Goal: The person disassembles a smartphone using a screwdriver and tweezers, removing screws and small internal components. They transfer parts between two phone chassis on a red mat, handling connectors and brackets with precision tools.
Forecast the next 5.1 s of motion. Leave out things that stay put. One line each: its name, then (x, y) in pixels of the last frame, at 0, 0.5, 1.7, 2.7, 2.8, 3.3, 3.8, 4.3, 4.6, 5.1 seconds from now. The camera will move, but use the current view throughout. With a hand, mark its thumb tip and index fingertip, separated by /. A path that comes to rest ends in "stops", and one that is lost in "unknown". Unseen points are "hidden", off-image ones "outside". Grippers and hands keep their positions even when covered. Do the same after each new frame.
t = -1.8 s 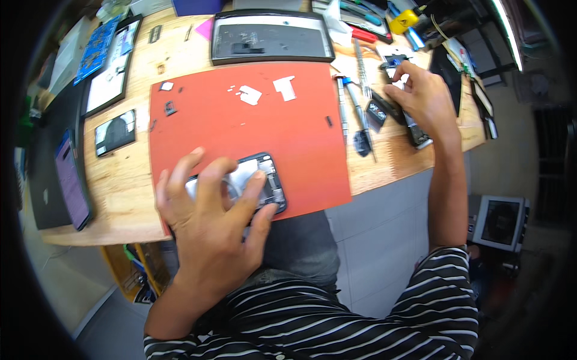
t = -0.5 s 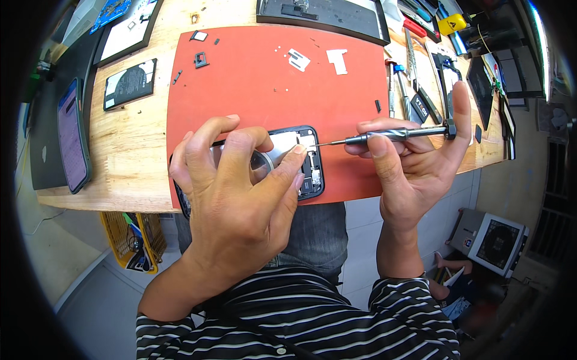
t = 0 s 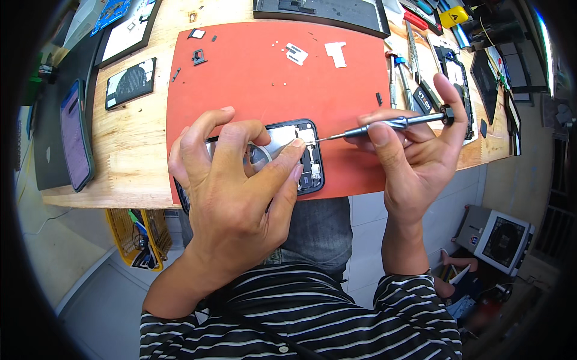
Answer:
gray precision screwdriver: (393, 124) (390, 121) (378, 134) (383, 137) (382, 136) (393, 138) (395, 139) (350, 153) (370, 147) (369, 132)
right hand: (379, 124)/(430, 74) (375, 120)/(420, 74) (366, 139)/(412, 74) (373, 138)/(421, 76) (372, 139)/(421, 76) (378, 143)/(438, 77) (354, 147)/(432, 49) (339, 168)/(331, 81) (351, 168)/(391, 47) (345, 154)/(373, 39)

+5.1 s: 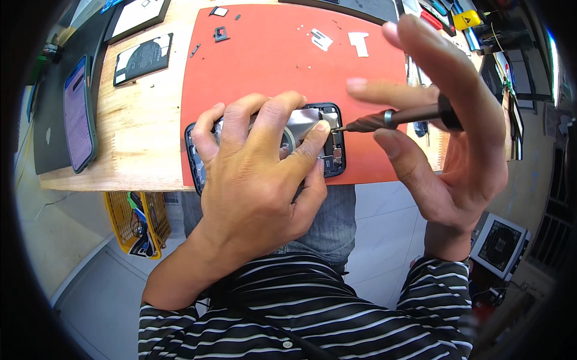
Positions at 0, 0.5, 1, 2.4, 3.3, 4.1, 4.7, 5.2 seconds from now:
gray precision screwdriver: (398, 117) (391, 124) (404, 113) (402, 64) (417, 106) (428, 106) (419, 86) (415, 88)
left hand: (301, 168)/(316, 138) (300, 172)/(310, 140) (304, 170)/(314, 138) (304, 132)/(305, 109) (312, 132)/(308, 120) (318, 142)/(309, 115) (321, 164)/(321, 132) (322, 168)/(321, 133)
right hand: (371, 138)/(408, 30) (368, 141)/(390, 70) (369, 129)/(412, 38) (377, 69)/(436, 20) (395, 106)/(462, 49) (398, 105)/(479, 44) (379, 98)/(446, 12) (381, 99)/(440, 11)

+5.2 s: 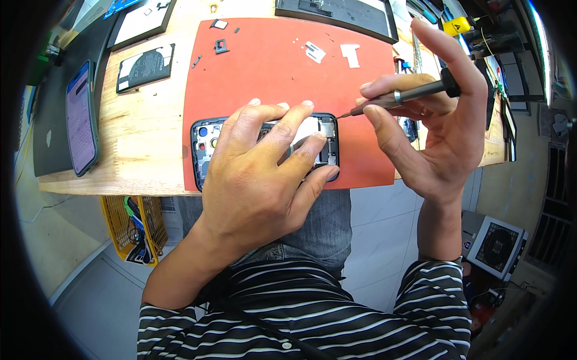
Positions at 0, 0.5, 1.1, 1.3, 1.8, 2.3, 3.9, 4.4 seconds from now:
gray precision screwdriver: (402, 96) (388, 98) (395, 93) (384, 106) (407, 101) (399, 99) (415, 123) (401, 114)
left hand: (318, 173)/(317, 141) (320, 179)/(318, 141) (319, 185)/(318, 143) (318, 188)/(317, 144) (319, 188)/(317, 143) (318, 180)/(319, 135) (310, 167)/(316, 141) (311, 178)/(315, 138)
right hand: (372, 107)/(425, 24) (358, 124)/(375, 36) (351, 121)/(377, 39) (352, 124)/(377, 52) (371, 111)/(394, 70) (369, 105)/(388, 65) (408, 127)/(430, 78) (398, 121)/(403, 85)

